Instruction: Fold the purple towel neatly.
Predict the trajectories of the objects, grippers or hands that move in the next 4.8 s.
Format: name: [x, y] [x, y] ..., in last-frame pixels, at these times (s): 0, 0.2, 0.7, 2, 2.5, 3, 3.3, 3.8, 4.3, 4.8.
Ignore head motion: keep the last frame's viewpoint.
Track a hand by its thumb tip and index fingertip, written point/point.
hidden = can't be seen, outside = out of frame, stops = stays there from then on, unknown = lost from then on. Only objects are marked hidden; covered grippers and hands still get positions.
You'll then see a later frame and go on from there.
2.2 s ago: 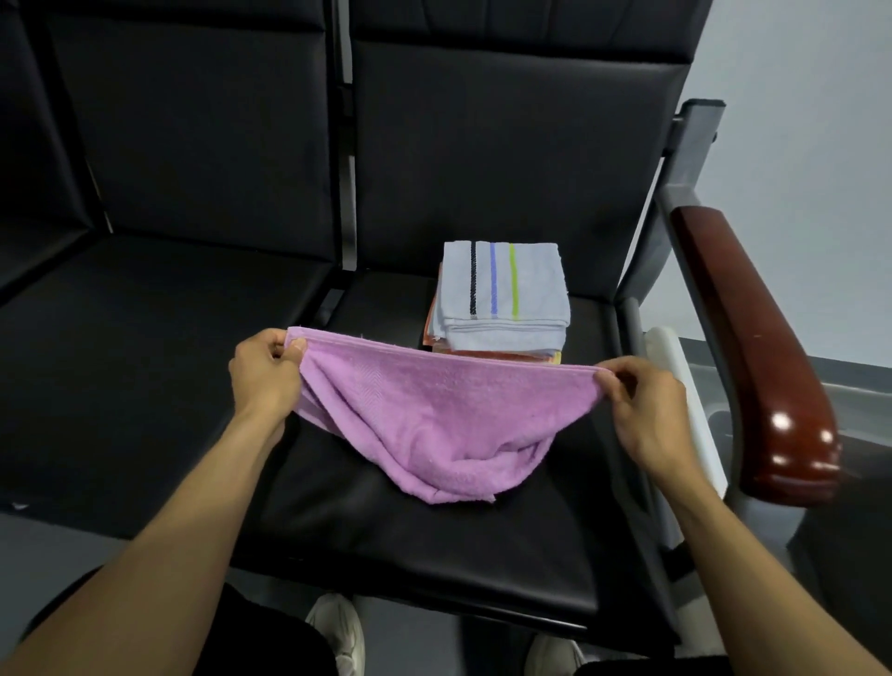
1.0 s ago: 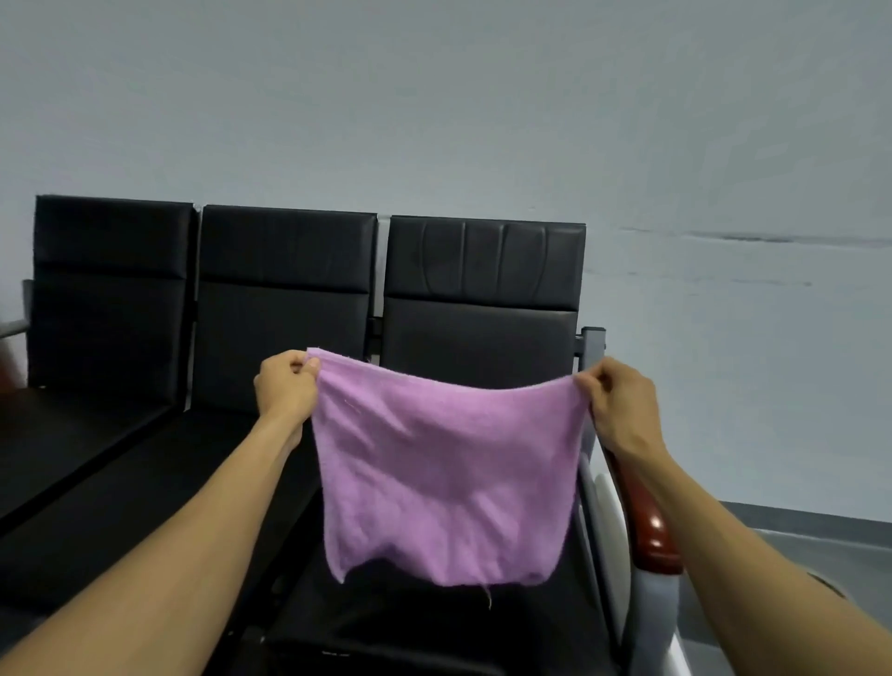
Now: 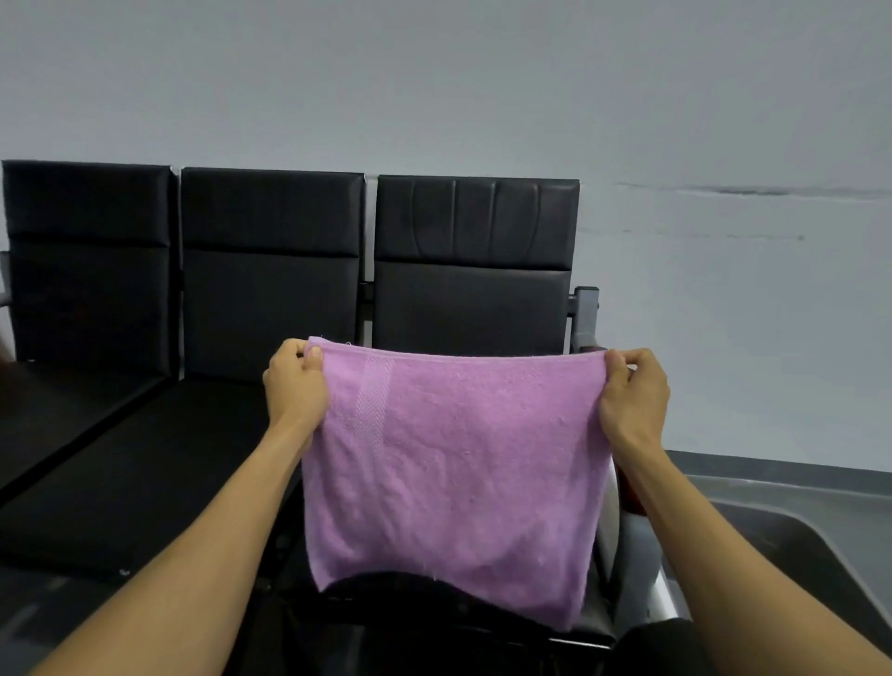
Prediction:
purple towel: [457, 474] [452, 516] [450, 534] [456, 554] [455, 559] [453, 562] [438, 560] [435, 555] [432, 546] [441, 521]
left hand: [309, 346]/[321, 356] [328, 380]/[339, 391] [356, 434]/[362, 435] [454, 473]/[449, 474] [455, 491]/[445, 483] [454, 506]/[453, 493] [418, 476]/[414, 471] [400, 473]/[404, 464] [402, 464]/[403, 454] [410, 424]/[418, 414]
right hand: [620, 347]/[609, 358] [598, 380]/[590, 390] [557, 431]/[552, 439] [457, 468]/[458, 473] [475, 488]/[457, 458] [467, 501]/[457, 487] [491, 488]/[483, 480] [480, 479]/[484, 480] [485, 470]/[487, 467] [503, 421]/[503, 432]

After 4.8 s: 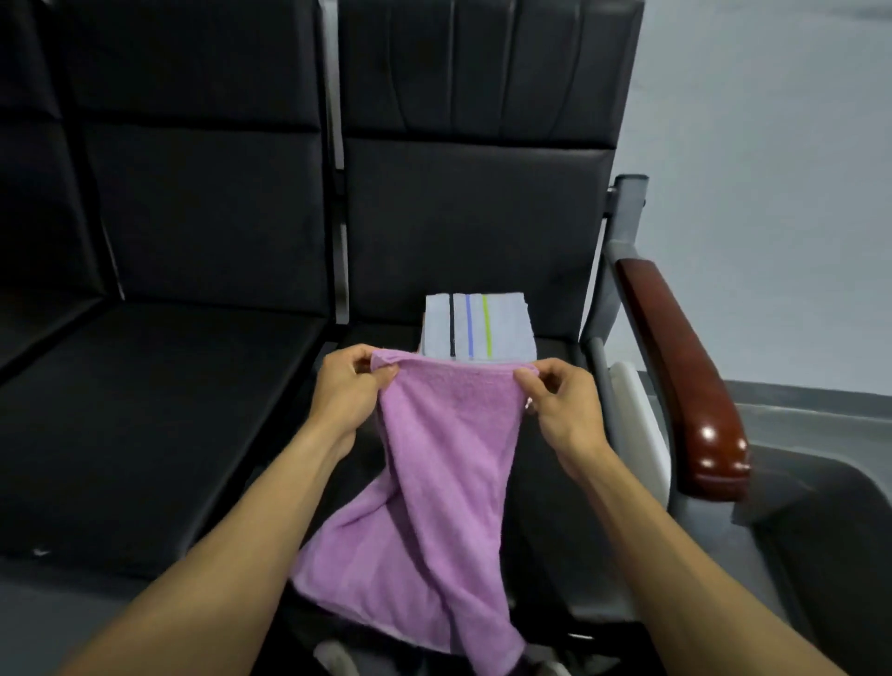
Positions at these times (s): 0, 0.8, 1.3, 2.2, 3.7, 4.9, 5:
purple towel: [432, 502] [436, 383] [448, 421] [457, 524] [449, 504] stops
left hand: [390, 371]/[401, 358] [342, 249]/[354, 245] [342, 258]/[361, 266] [398, 387]/[409, 390] [402, 500]/[424, 439] [432, 469]/[414, 429] [431, 466]/[410, 429]
right hand: [518, 368]/[517, 383] [548, 234]/[558, 252] [604, 254]/[604, 275] [526, 382]/[531, 395] [491, 500]/[477, 443] [456, 479]/[478, 439] [461, 478]/[485, 438]

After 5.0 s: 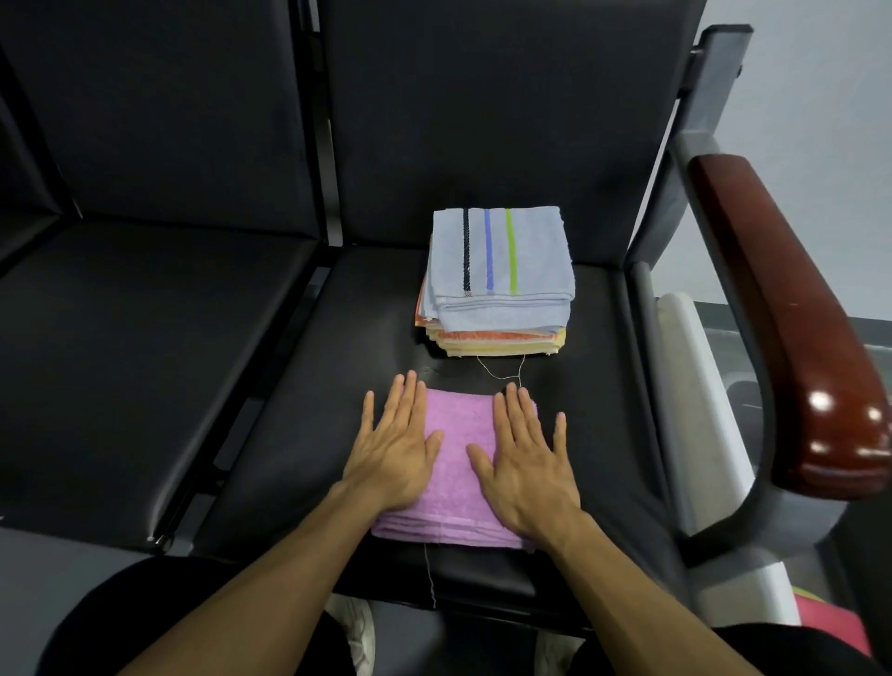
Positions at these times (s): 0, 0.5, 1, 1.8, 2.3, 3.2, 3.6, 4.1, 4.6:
purple towel: [456, 470] [455, 476] [468, 460] [500, 242] [497, 259] [501, 273] [580, 136] outside outside
stack of folded towels: [498, 279] [498, 279] [498, 279] [498, 279] [498, 279] [506, 334] [609, 245] hidden outside
left hand: [440, 426]/[415, 378] [417, 416]/[414, 396] [426, 424]/[437, 407] [473, 246]/[462, 210] [471, 238]/[462, 221] [468, 265]/[469, 296] [514, 129]/[507, 184] outside outside
right hand: [475, 441]/[505, 391] [500, 429]/[506, 407] [538, 420]/[519, 410] [526, 235]/[533, 224] [521, 240]/[529, 219] [536, 276]/[553, 248] [632, 154]/[654, 97] outside outside

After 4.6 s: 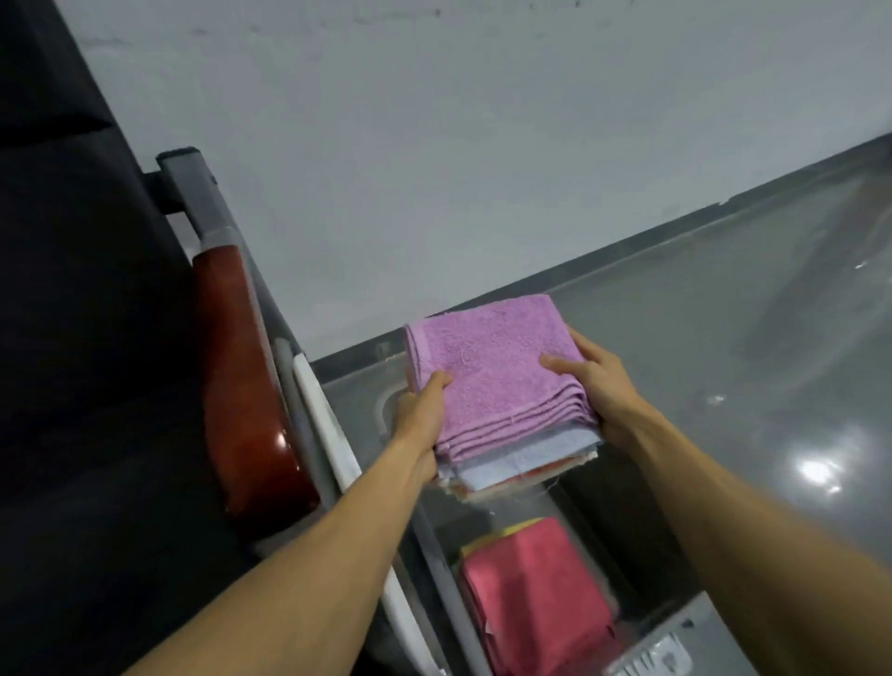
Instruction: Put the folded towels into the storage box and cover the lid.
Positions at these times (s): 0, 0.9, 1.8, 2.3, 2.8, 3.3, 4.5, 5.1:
purple towel: [496, 374] [470, 472] [470, 472] [470, 472] hidden hidden hidden hidden
stack of folded towels: [519, 460] [467, 528] [467, 528] [467, 528] hidden hidden hidden hidden
white storage box lid: [355, 495] [355, 495] [368, 518] [413, 546] [505, 526] [507, 515] [527, 512] [535, 513]
left hand: [458, 372]/[453, 391] [422, 428]/[406, 438] [341, 453]/[342, 451] [352, 419]/[356, 401] [449, 385]/[454, 363] [525, 457]/[520, 429] [583, 531]/[576, 474] [555, 544]/[530, 472]
right hand: [541, 368]/[544, 329] [479, 403]/[482, 383] [391, 471]/[373, 475] [387, 400]/[383, 421] [484, 366]/[484, 376] [559, 402]/[577, 388] [597, 444]/[602, 419] [590, 464]/[603, 429]

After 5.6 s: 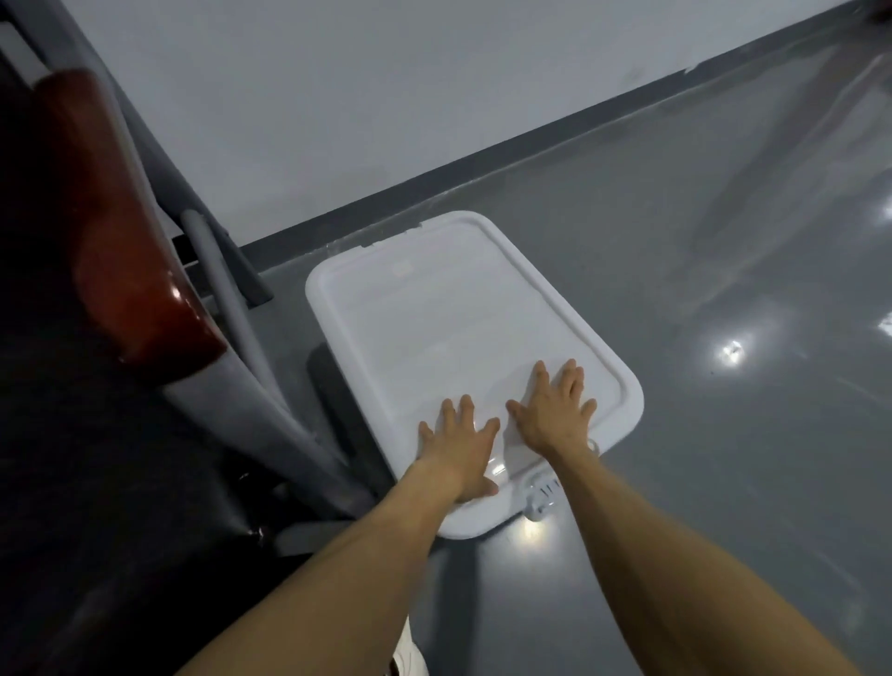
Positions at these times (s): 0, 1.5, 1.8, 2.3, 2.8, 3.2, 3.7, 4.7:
white storage box lid: [467, 362] [464, 356] [466, 359] [475, 375] [462, 352] [457, 343] stops
left hand: [492, 481]/[493, 413] [529, 467]/[508, 431] [525, 455]/[502, 420] [440, 341]/[430, 320] [390, 270]/[378, 242] [377, 239]/[348, 248] [401, 243]/[367, 249] [382, 238]/[375, 238]
right hand: [513, 395]/[545, 362] [583, 438]/[650, 421] [571, 433]/[610, 405] [464, 345]/[474, 313] [425, 268]/[427, 264] [414, 270]/[422, 242] stops

